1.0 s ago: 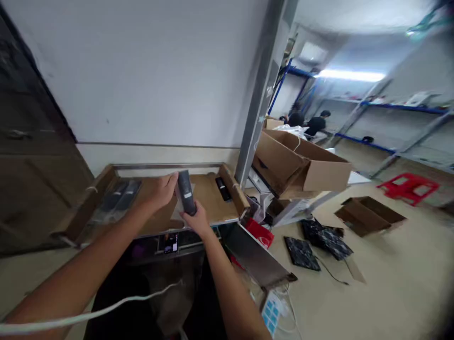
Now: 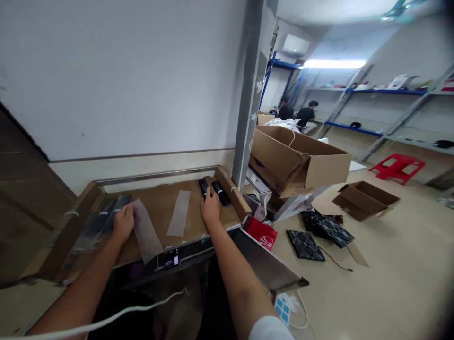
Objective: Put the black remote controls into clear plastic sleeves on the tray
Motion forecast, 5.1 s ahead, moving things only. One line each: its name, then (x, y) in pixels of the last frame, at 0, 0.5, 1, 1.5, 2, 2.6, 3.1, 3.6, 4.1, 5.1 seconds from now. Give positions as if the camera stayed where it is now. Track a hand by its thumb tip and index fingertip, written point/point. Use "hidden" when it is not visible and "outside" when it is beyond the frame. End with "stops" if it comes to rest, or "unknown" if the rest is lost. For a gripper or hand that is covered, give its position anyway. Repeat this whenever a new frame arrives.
black remote control: (204, 189) (212, 192) (213, 195) stops
clear plastic sleeve: (145, 230) (149, 230) (150, 230) (150, 230) (150, 230) (151, 230) (151, 230) (151, 230) (153, 228) (154, 224)
left hand: (132, 206)/(135, 212) (135, 204)/(138, 212) (135, 204)/(139, 211) (137, 204)/(138, 212) (138, 203)/(140, 211) (138, 203)/(140, 211) (138, 203)/(140, 211) (138, 203)/(140, 211) (141, 204)/(135, 197) (168, 212)/(164, 200)
right hand: (205, 199)/(209, 188) (213, 196)/(212, 192) (201, 217)/(200, 211) (180, 255)/(178, 252) (182, 270)/(178, 261) (177, 256)/(176, 250) unknown

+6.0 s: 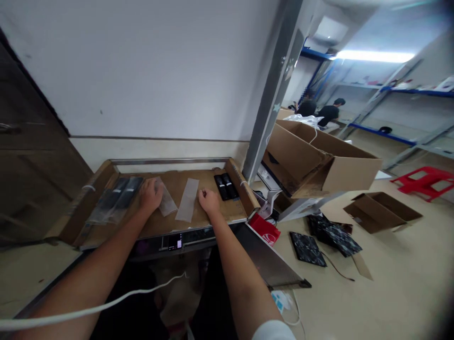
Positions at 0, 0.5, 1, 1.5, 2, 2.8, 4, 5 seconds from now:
black remote control: (128, 193) (128, 193) (128, 193) (128, 193) (128, 193) (143, 198) (141, 203) (142, 202)
clear plastic sleeve: (125, 198) (125, 198) (125, 198) (125, 198) (125, 198) (141, 201) stops
left hand: (162, 185)/(158, 181) (164, 193)/(160, 187) (166, 197)/(163, 190) (167, 202)/(165, 193) (157, 197)/(156, 191) (144, 204)/(134, 201) (140, 213)/(136, 205) (142, 213)/(137, 204)
right hand: (201, 192)/(200, 196) (190, 199)/(191, 195) (185, 201)/(188, 193) (186, 196)/(193, 188) (196, 189)/(197, 196) (203, 192)/(198, 194) (187, 239)/(187, 234) (184, 240)/(186, 233)

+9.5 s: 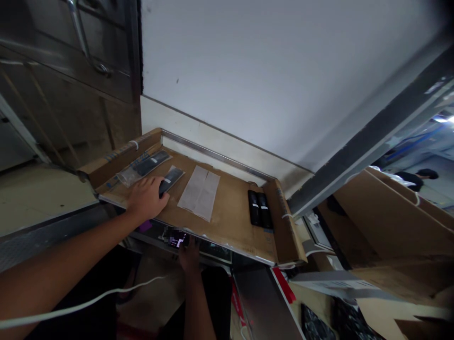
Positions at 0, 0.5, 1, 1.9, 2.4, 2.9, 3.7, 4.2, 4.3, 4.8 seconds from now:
right hand: (182, 244)/(190, 236) (180, 245)/(186, 236) (181, 239)/(189, 233) (188, 229)/(187, 225) unknown

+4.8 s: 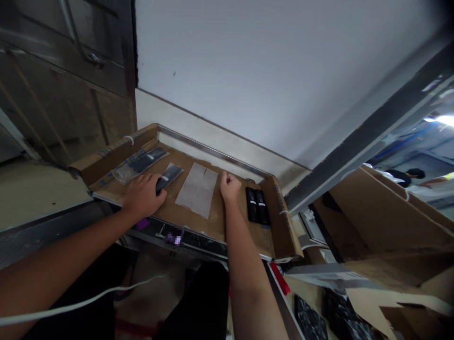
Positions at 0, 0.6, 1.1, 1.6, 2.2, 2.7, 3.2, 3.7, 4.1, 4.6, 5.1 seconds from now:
black remote control: (165, 178) (165, 178) (165, 179) (165, 177) (153, 170) (167, 169) (219, 183) (223, 185) (232, 188) stops
clear plastic sleeve: (163, 181) (163, 181) (163, 182) (162, 182) (149, 182) (170, 182) (223, 194) (229, 196) (238, 197) (234, 123) (179, 180)
left hand: (163, 188)/(162, 176) (163, 189)/(162, 177) (163, 189)/(162, 177) (166, 186)/(158, 179) (161, 175)/(157, 174) (175, 171)/(170, 172) (228, 190)/(219, 185) (222, 158)/(216, 172) (240, 162)/(232, 175) (202, 77)/(212, 89) (190, 149)/(188, 152)
right hand: (225, 173)/(225, 184) (225, 174)/(225, 184) (224, 178)/(225, 188) (226, 190)/(224, 201) (228, 189)/(230, 201) (230, 193)/(219, 204) (224, 200)/(220, 200) (219, 205)/(220, 202) (215, 203)/(218, 199) (220, 201)/(224, 199) (222, 199)/(225, 199)

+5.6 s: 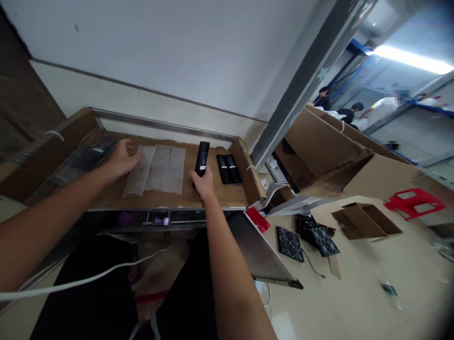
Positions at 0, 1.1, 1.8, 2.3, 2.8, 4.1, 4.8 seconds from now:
black remote control: (201, 161) (206, 160) (207, 161) (201, 160) (195, 160) (214, 166) (215, 169)
clear plastic sleeve: (140, 170) (152, 166) stops
left hand: (142, 154)/(130, 141) (117, 149)/(122, 147) (121, 161)/(122, 160) (138, 163)/(137, 161) (136, 161)/(134, 157) unknown
right hand: (192, 171)/(196, 171) (194, 169)/(198, 170) (195, 168)/(199, 169) (192, 170)/(196, 168) (186, 170)/(190, 168) (214, 169)/(215, 167) (197, 171)/(197, 171)

